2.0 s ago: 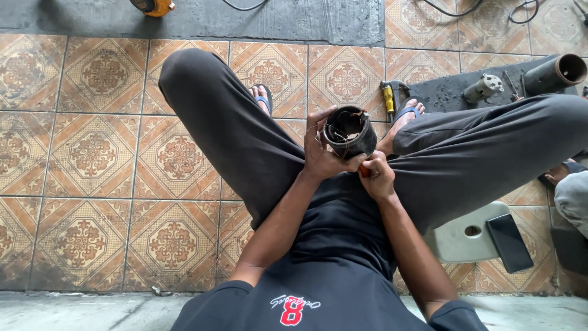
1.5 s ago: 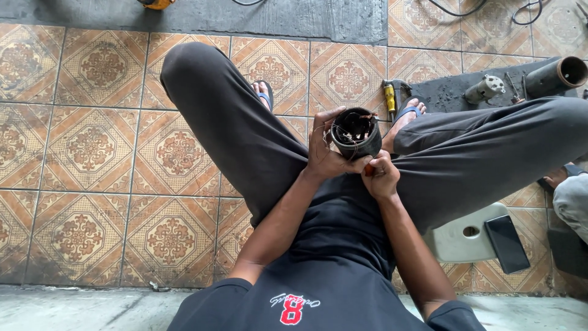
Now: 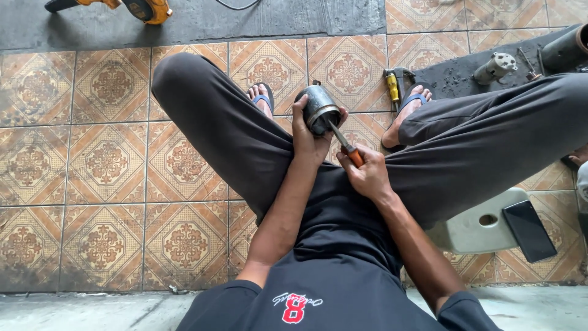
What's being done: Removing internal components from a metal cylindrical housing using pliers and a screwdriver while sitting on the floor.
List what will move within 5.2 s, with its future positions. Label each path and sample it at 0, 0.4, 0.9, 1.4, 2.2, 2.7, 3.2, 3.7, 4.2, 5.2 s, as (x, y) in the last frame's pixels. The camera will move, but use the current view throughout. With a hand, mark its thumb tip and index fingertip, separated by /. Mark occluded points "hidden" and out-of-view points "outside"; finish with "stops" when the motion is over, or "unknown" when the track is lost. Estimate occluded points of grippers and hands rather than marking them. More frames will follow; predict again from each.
dark metal cylindrical housing: (320, 109) (315, 105) (313, 107) (304, 108) (309, 104) (306, 103) (311, 104) (314, 107) (325, 118) (323, 109)
orange-handled needle-nose pliers: (348, 149) (350, 158) (350, 159) (362, 154) (368, 140) (345, 151) (347, 151) (348, 168) (365, 188) (366, 164)
left hand: (304, 91)/(317, 100) (297, 87)/(316, 98) (293, 91)/(317, 99) (278, 98)/(306, 99) (283, 93)/(316, 94) (278, 98)/(315, 93) (284, 97)/(322, 95) (286, 94)/(325, 99) (305, 93)/(340, 110) (298, 93)/(338, 102)
right hand: (339, 154)/(340, 155) (341, 165)/(345, 169) (340, 167)/(345, 171) (350, 163)/(353, 167) (369, 147)/(366, 164) (345, 159)/(350, 169) (344, 158)/(343, 159) (342, 180)/(355, 184) (363, 197)/(379, 202) (377, 161)/(382, 191)

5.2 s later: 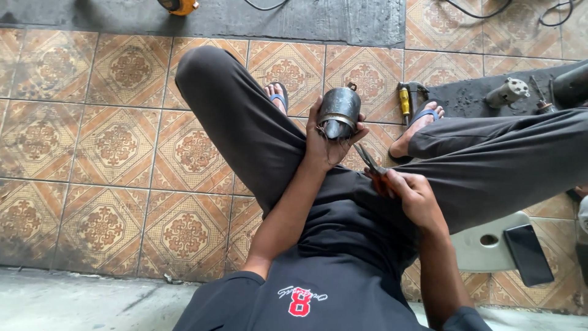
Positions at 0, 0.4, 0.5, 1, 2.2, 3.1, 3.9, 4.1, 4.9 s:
dark metal cylindrical housing: (338, 112) (335, 112) (335, 112) (338, 116) (334, 111) (354, 114) (335, 106) stops
orange-handled needle-nose pliers: (376, 171) (368, 170) (367, 170) (369, 175) (363, 169) (361, 164) (374, 156) (382, 150) (370, 139)
left hand: (316, 94)/(354, 107) (313, 95)/(350, 108) (312, 95)/(350, 108) (317, 94)/(353, 110) (311, 93)/(350, 108) (326, 95)/(364, 112) (312, 94)/(335, 96) (310, 96)/(326, 96) (312, 98)/(328, 100)
right hand: (388, 169)/(389, 199) (379, 168)/(383, 198) (379, 168)/(383, 198) (375, 178)/(382, 208) (373, 188)/(375, 173) (378, 160)/(368, 180) (387, 155)/(378, 159) (385, 159)/(374, 170) (371, 147)/(373, 153)

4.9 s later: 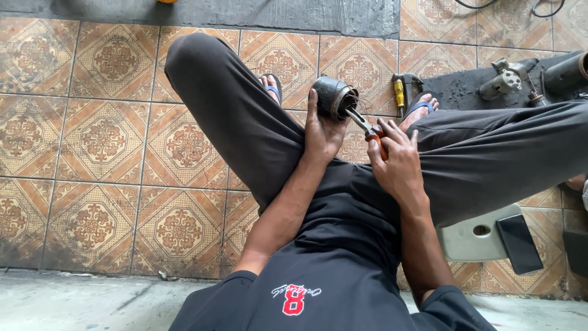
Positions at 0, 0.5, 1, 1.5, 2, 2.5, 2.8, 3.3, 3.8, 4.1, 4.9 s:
dark metal cylindrical housing: (334, 98) (345, 102) (338, 102) (332, 97) (337, 96) (328, 103) (329, 105) (329, 105) (333, 107) (330, 105) (323, 105)
orange-handled needle-nose pliers: (369, 131) (369, 132) (365, 131) (394, 122) (392, 123) (361, 134) (360, 134) (351, 123) (354, 127) (354, 130) (351, 151)
left hand: (310, 89)/(326, 91) (325, 87)/(341, 93) (321, 89)/(332, 93) (309, 86)/(325, 91) (317, 87)/(344, 98) (318, 88)/(343, 97) (317, 89)/(344, 100) (328, 93)/(345, 101) (320, 90)/(345, 103) (314, 87)/(339, 101) (306, 87)/(333, 100)
right hand: (370, 140)/(372, 146) (371, 134)/(369, 153) (370, 133)/(371, 158) (409, 120)/(398, 141) (405, 121)/(392, 134) (371, 140)/(366, 156) (357, 143)/(364, 150) (351, 132)/(357, 139) (354, 131)/(357, 147) (355, 136)/(358, 151) (353, 159)/(358, 170)

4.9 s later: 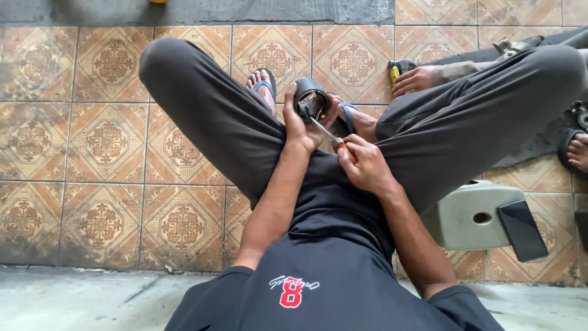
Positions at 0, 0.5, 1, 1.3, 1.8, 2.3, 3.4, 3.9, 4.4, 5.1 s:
orange-handled needle-nose pliers: (337, 143) (348, 147) (351, 138) (357, 129) (341, 114) (353, 142) (343, 121) (347, 128) (346, 125) (352, 144)
left hand: (291, 83)/(320, 93) (292, 78)/(322, 92) (284, 83)/(312, 90) (285, 84)/(313, 91) (301, 80)/(316, 93) (294, 81)/(321, 92) (307, 81)/(320, 93) (298, 79)/(323, 90) (305, 80)/(322, 91) (294, 81)/(323, 91)
right hand: (339, 151)/(346, 162) (350, 153)/(356, 165) (357, 143)/(359, 164) (364, 140)/(362, 157) (342, 121)/(355, 128) (358, 153)/(372, 155) (348, 129)/(356, 145) (350, 135)/(354, 149) (346, 134)/(352, 142) (355, 152)/(361, 162)

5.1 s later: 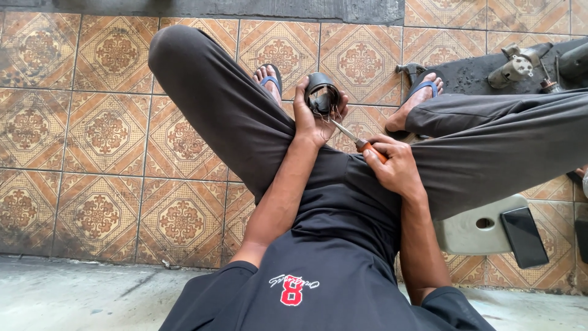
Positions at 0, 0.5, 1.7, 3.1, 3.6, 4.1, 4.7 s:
dark metal cylindrical housing: (322, 94) (321, 90) (337, 91) (344, 96) (336, 93) (347, 92) (343, 97)
orange-handled needle-nose pliers: (361, 144) (384, 143) (354, 126) (359, 129) (362, 138) (361, 130) (414, 150)
left hand: (303, 75)/(332, 88) (305, 74)/(335, 87) (327, 76)/(348, 93) (337, 85)/(353, 95) (324, 78)/(350, 93) (345, 85)/(353, 88) (364, 112)/(338, 77)
right hand: (364, 153)/(369, 164) (389, 151)/(397, 170) (360, 129)/(366, 152) (367, 134)/(364, 132) (366, 138)/(369, 163) (366, 113)/(364, 136) (422, 162)/(421, 164)

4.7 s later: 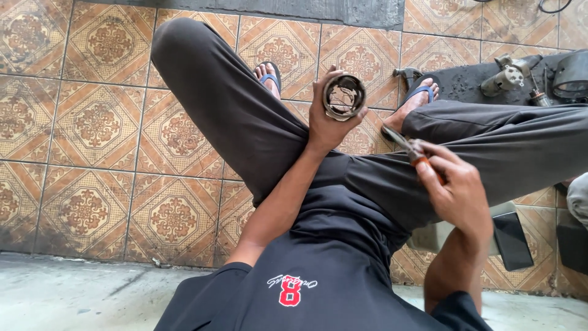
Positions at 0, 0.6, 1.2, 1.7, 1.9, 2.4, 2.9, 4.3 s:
dark metal cylindrical housing: (344, 97) (358, 107) (375, 115) (351, 92) (349, 102) (346, 93) (348, 94) (343, 89)
orange-handled needle-nose pliers: (413, 152) (380, 112) (416, 125) (482, 150) (488, 133) (399, 132) (379, 116) (543, 152)
bent copper wire piece: hidden hidden (387, 123) (412, 118) hidden hidden hidden hidden
left hand: (364, 113)/(339, 76) (373, 120)/(360, 84) (377, 124)/(383, 94) (365, 111)/(351, 73) (363, 113)/(349, 78) (363, 104)/(340, 74) (367, 108)/(343, 73) (359, 100)/(335, 69)
right hand: (421, 164)/(419, 166) (384, 121)/(404, 125) (425, 135)/(444, 140) (498, 157)/(508, 166) (505, 139)/(501, 143) (404, 141)/(412, 148) (386, 125)/(394, 129) (559, 163)/(535, 143)

